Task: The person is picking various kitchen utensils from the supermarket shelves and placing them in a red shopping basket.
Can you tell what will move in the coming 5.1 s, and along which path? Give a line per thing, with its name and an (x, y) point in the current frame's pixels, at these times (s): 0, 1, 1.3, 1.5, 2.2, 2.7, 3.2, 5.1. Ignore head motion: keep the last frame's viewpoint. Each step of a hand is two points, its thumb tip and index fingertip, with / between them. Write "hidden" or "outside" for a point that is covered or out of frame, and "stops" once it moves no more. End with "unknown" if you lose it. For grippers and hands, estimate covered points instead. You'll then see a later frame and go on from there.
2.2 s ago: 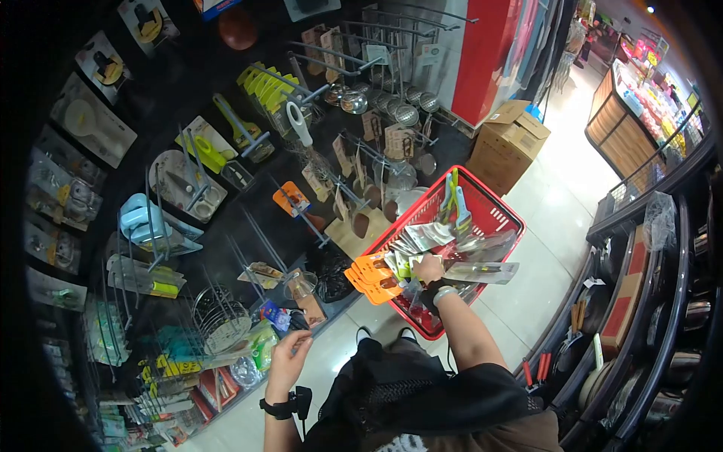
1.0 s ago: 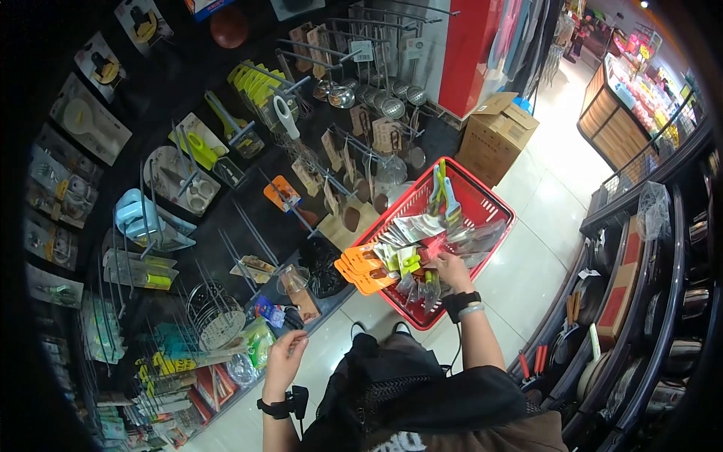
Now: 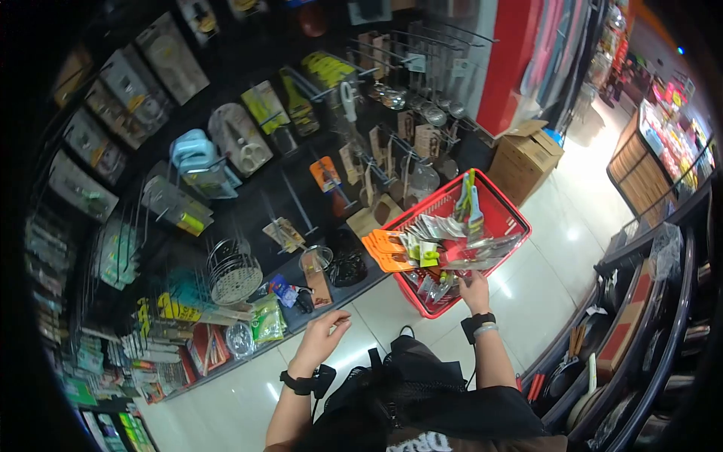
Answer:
left hand: (347, 322)/(344, 314) (375, 383)/(377, 375) (401, 375)/(400, 363) (453, 352)/(449, 344) (540, 280)/(533, 280) (536, 235)/(531, 224) (502, 245)/(500, 242) unknown
right hand: (458, 276)/(470, 266) (461, 372)/(463, 363) (461, 367)/(461, 357) (503, 348)/(501, 338) (564, 323)/(559, 317) (582, 269)/(578, 262) (577, 226)/(568, 219) unknown

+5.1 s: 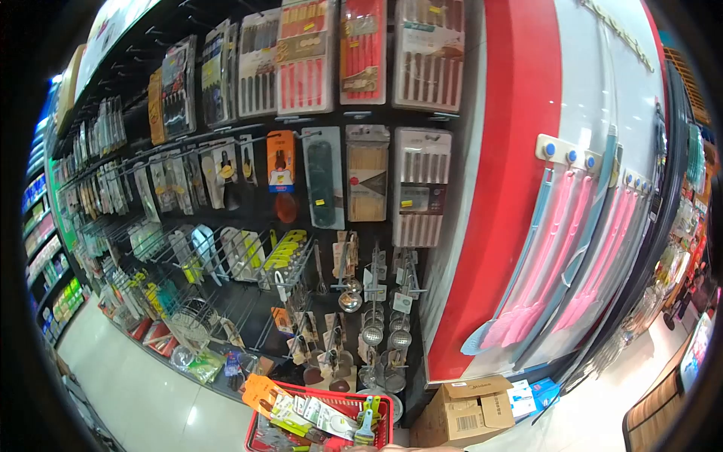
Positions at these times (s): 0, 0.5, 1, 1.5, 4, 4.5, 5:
packaged white rice paddle: (332, 419) (332, 419) (332, 419) (336, 422) (168, 199) (199, 176) (210, 181)

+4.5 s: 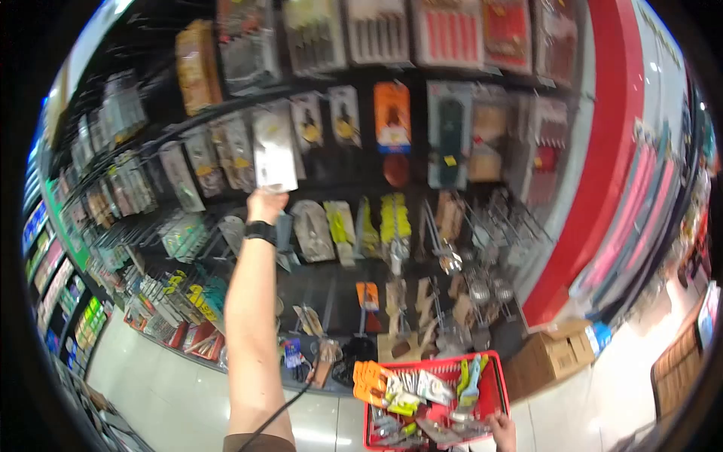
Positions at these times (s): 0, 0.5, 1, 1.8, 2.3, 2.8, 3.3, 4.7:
packaged white rice paddle: (275, 147) (290, 152) (290, 152) (290, 152) (290, 152) (290, 152) (290, 152) hidden
packaged white rice paddle: hidden (439, 395) (439, 395) (448, 393) (439, 385) (256, 246) (235, 194) (287, 156)
left hand: (268, 182)/(275, 179) (370, 278)/(370, 274) (422, 399)/(418, 403) (446, 388)/(445, 386) (395, 403)/(393, 397) (235, 296)/(242, 298) (217, 237)/(226, 235) (348, 322)/(349, 317)
right hand: (489, 416)/(487, 415) (486, 422)/(486, 420) (494, 436)/(494, 433) (488, 412)/(495, 396) (478, 369)/(473, 360) (431, 399)/(424, 396) (459, 399)/(452, 396) (491, 435)/(500, 424)

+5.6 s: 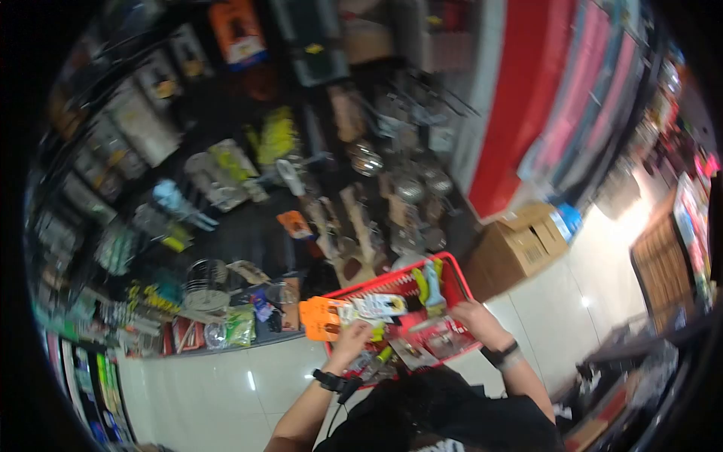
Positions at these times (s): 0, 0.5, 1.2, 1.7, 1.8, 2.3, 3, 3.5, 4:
packaged white-handled scissors: (369, 325) (368, 354) (201, 299) (192, 290) (193, 287) (209, 230) (218, 200) (212, 185) (212, 185)
left hand: (370, 324)/(371, 326) (332, 341)/(344, 335) (201, 339)/(199, 332) (195, 327)/(193, 319) (197, 324)/(195, 316) (215, 260)/(220, 258) (223, 223)/(231, 223) (224, 241)/(233, 241) (311, 318)/(313, 312)
right hand: (464, 322)/(456, 315) (415, 369)/(389, 368) (371, 352)/(359, 344) (379, 354)/(369, 346) (379, 354)/(370, 346) (391, 354)/(377, 349) (425, 338)/(420, 329) (465, 327)/(470, 319) (454, 357)/(457, 349)

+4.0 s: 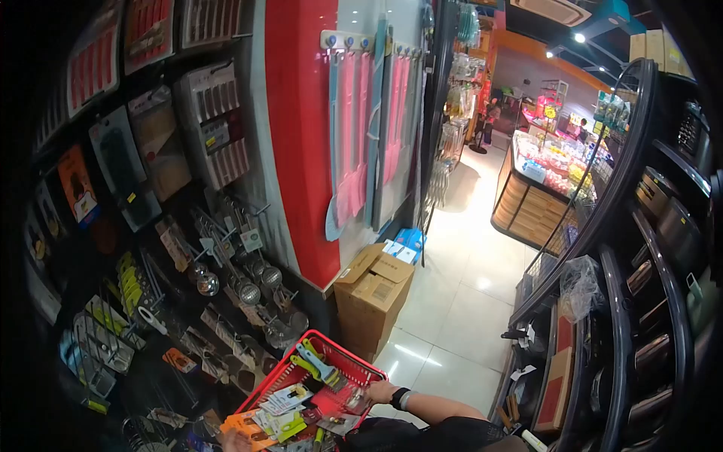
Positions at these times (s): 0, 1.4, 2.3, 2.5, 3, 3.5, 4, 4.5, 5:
packaged knife on a pale card: (337, 424) (337, 424) (337, 424) (337, 424) (337, 424) (337, 424) (335, 423) (335, 412) (307, 412)
packaged white-handled scissors: hidden (171, 446) (131, 431) (122, 408) (111, 363) (112, 369) (103, 343) stops
left hand: (231, 433)/(230, 427) outside outside (142, 443)/(140, 439) (127, 391)/(133, 392) (129, 397)/(134, 396) (159, 423)/(162, 421) (245, 445)/(246, 442) (243, 426)/(264, 424)
right hand: (370, 406)/(369, 398) (285, 429)/(272, 423) (307, 429)/(299, 424) (310, 424)/(302, 419) (319, 421)/(313, 415) (340, 421)/(335, 417) (357, 427)/(335, 416) (340, 414)/(332, 412) (337, 399)/(326, 398)

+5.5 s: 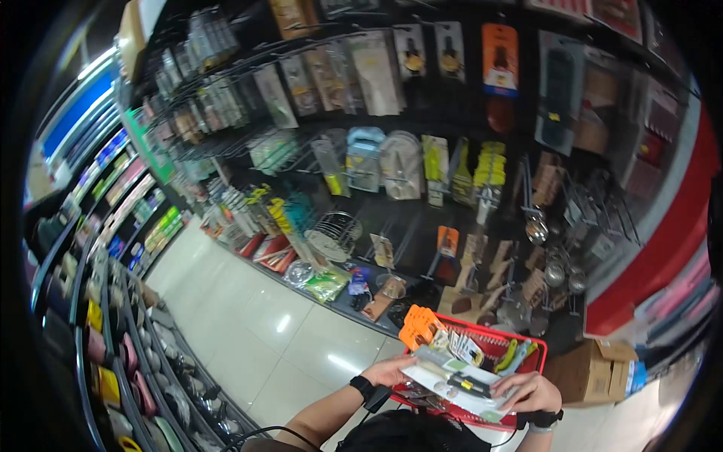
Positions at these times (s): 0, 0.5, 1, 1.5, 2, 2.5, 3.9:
packaged knife on a pale card: (454, 382) (354, 309) (269, 233) (265, 214) (272, 200) (307, 184) (327, 179)
left hand: (413, 350)/(422, 352) (329, 344)/(329, 337) (261, 266)/(263, 258) (259, 241)/(260, 235) (280, 229)/(283, 227) (307, 205)/(313, 209) (413, 394)/(412, 387)
right hand: (506, 405)/(501, 400) (479, 357)/(481, 329) (481, 369)/(482, 356) (444, 357)/(444, 346) (441, 345)/(444, 338) (502, 367)/(499, 356) (466, 381)/(467, 373)

